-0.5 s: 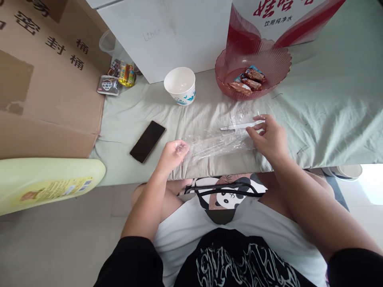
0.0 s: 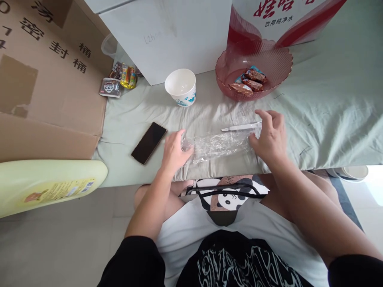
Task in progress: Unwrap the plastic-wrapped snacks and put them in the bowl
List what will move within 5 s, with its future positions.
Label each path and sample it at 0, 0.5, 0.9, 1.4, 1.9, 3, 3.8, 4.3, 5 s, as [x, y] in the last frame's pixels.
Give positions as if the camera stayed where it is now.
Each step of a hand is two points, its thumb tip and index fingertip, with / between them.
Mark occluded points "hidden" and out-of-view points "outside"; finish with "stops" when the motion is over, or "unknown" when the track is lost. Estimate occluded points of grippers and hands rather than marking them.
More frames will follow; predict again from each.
clear plastic wrap: [220, 144] [202, 172] [192, 172] [207, 130] [213, 122] [214, 151] [212, 134] [209, 132] [170, 107]
left hand: [189, 145]/[187, 134] [203, 151]/[203, 147] [187, 145]/[189, 133] [189, 126]/[189, 120] [201, 135]/[199, 124] [207, 148]/[207, 143] [196, 133]/[199, 131] [192, 131]/[188, 122] [172, 107]/[168, 106]
right hand: [252, 134]/[252, 113] [217, 181]/[207, 149] [205, 172]/[198, 161] [205, 141]/[208, 141] [224, 128]/[225, 113] [216, 141]/[216, 134] [219, 129]/[223, 128] [219, 134]/[222, 128] [217, 126]/[213, 129]

